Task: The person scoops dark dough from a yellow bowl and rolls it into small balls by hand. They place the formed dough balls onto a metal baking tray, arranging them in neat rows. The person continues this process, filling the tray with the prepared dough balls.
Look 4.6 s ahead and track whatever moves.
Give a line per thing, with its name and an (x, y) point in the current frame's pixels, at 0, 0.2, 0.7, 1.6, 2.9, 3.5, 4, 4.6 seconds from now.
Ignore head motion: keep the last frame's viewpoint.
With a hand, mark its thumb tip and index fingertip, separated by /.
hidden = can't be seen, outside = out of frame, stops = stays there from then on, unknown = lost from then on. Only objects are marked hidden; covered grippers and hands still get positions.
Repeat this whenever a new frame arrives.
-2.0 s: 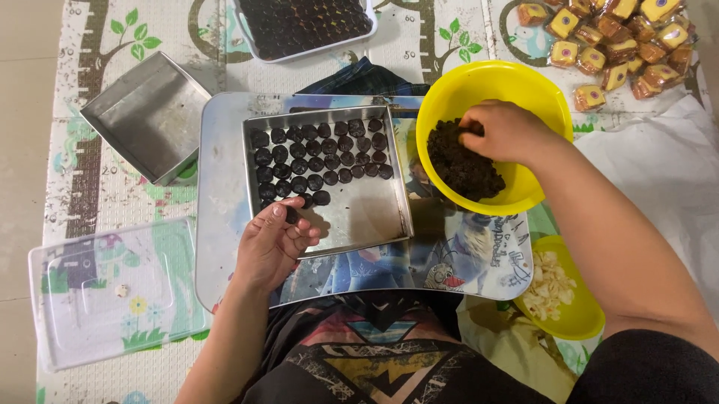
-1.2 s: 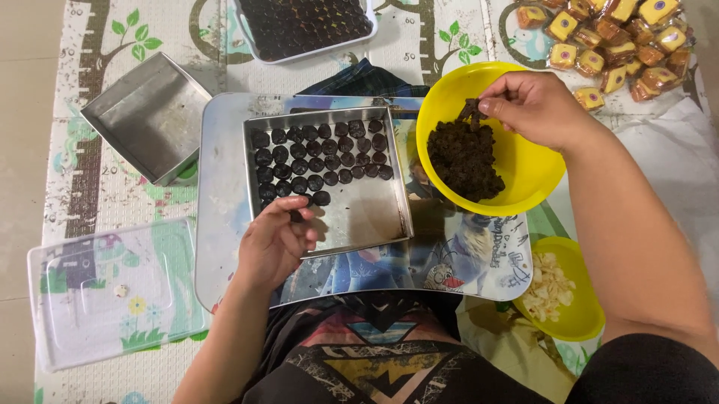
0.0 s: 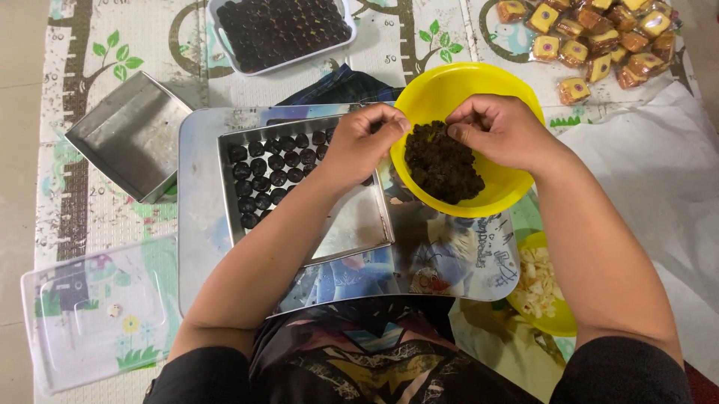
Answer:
small dark dough ball: hidden hidden hidden (304, 212) (358, 202) (331, 194) (342, 186) (343, 187)
left hand: (405, 121)/(412, 123) (366, 111)/(370, 109) outside (218, 204)/(316, 173) (198, 251)/(197, 256) (144, 234)/(163, 254) (84, 249)/(161, 210) (188, 247)/(192, 241)
right hand: (452, 129)/(451, 125) (461, 130)/(457, 121) (501, 131)/(501, 114) (307, 219)/(300, 196) (353, 207)/(362, 200) (335, 182)/(329, 195) (336, 191)/(333, 177) (336, 195)/(333, 180)

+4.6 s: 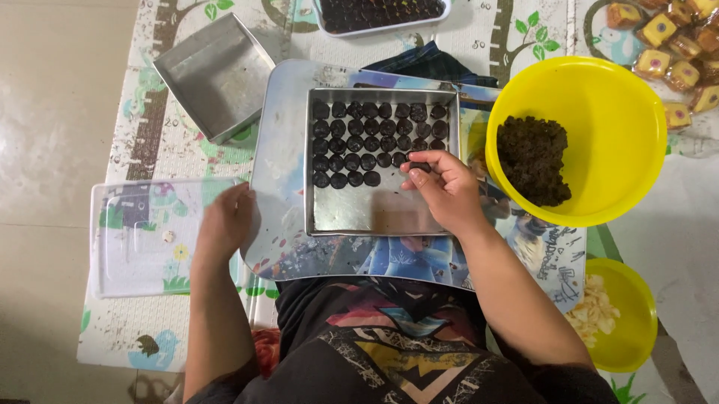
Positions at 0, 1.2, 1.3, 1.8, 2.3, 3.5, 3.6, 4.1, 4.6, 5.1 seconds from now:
small dark dough ball: (420, 167) (443, 167) (456, 173) (418, 148) hidden (410, 100) (412, 102) stops
left hand: (252, 194)/(254, 190) (205, 170)/(224, 150) (210, 165)/(228, 163) (325, 154)/(343, 126) (400, 85)/(403, 78) (390, 89)/(394, 100) (390, 92)/(400, 104) (391, 89)/(394, 105) (391, 98)/(398, 107) (396, 91)/(396, 106)
right hand: (412, 174)/(412, 158) (451, 151)/(437, 159) (466, 149)/(451, 170) (410, 150)/(404, 139) (403, 95)/(389, 63) (394, 92)/(388, 70) (391, 100)/(390, 88) (390, 100)/(394, 76) (387, 107)/(386, 89) (387, 102)/(393, 85)

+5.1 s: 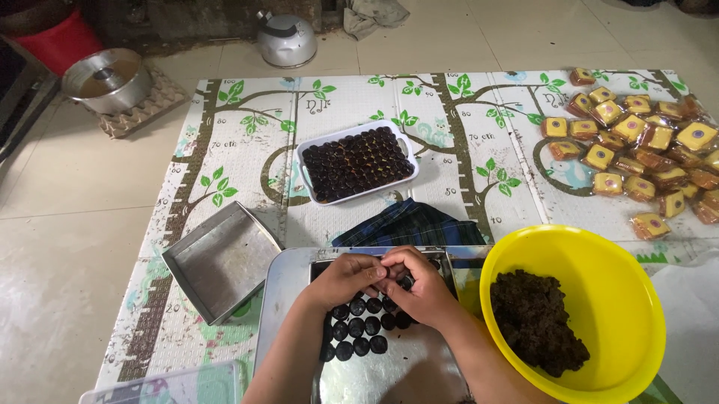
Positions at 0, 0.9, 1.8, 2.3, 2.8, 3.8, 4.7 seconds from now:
small dark dough ball: (404, 282) (403, 282) (404, 280) (406, 280) (404, 277) (388, 260) (384, 265)
left hand: (387, 269)/(390, 279) (388, 270)/(388, 282) (389, 270)/(391, 281) (388, 270)/(391, 274) (382, 263)/(385, 272) (382, 267)/(387, 252) (381, 262)/(381, 263)
right hand: (381, 281)/(383, 264) (379, 284)/(380, 268) (383, 277)/(379, 270) (386, 277)/(381, 263) (390, 271)/(381, 252) (396, 266)/(394, 248) (389, 275)/(385, 253)

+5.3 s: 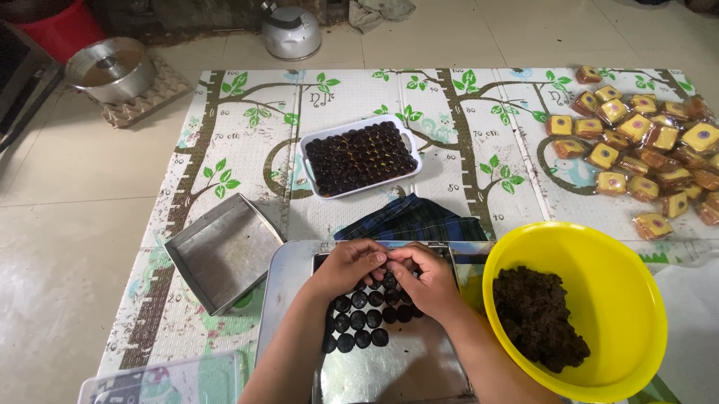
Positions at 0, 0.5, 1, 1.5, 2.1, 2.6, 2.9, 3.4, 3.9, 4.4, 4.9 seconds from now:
left hand: (385, 254)/(388, 259) (381, 255)/(389, 255) (386, 262)/(393, 247) (386, 257)/(384, 263) (385, 251)/(387, 269) (389, 263)/(391, 270) (391, 266)/(390, 278) (391, 265)/(393, 274) (390, 260)/(390, 279) (387, 254)/(387, 273) (385, 253)/(388, 266)
right hand: (391, 263)/(387, 254) (391, 262)/(389, 254) (399, 258)/(388, 246) (386, 274)/(384, 245) (382, 276)/(380, 248) (384, 277)/(386, 248) (385, 272)/(385, 258) (383, 275)/(381, 262) (385, 271)/(383, 264) (385, 268)/(378, 250) (395, 262)/(389, 244)

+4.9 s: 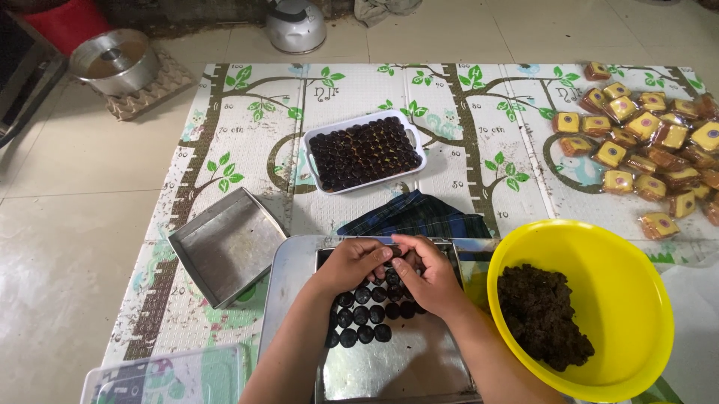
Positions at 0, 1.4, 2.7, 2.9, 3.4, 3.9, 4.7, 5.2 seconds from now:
right hand: (399, 259)/(394, 241) (391, 263)/(397, 254) (387, 273)/(382, 251) (393, 264)/(380, 253) (390, 265)/(384, 252) (382, 271)/(391, 266) (382, 276)/(399, 282) (381, 273)/(407, 291)

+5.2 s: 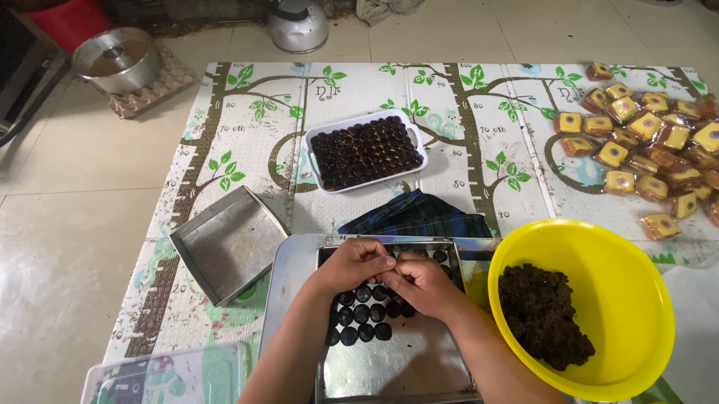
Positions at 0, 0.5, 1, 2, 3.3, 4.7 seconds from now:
left hand: (393, 259)/(388, 267) (394, 261)/(395, 259) (390, 256)/(391, 255) (389, 259)/(391, 252) (392, 254)/(390, 256) (387, 246)/(390, 233)
right hand: (382, 272)/(408, 290) (385, 266)/(399, 289) (401, 254)/(403, 260) (395, 258)/(403, 272) (390, 266)/(410, 277) (406, 248)/(408, 244)

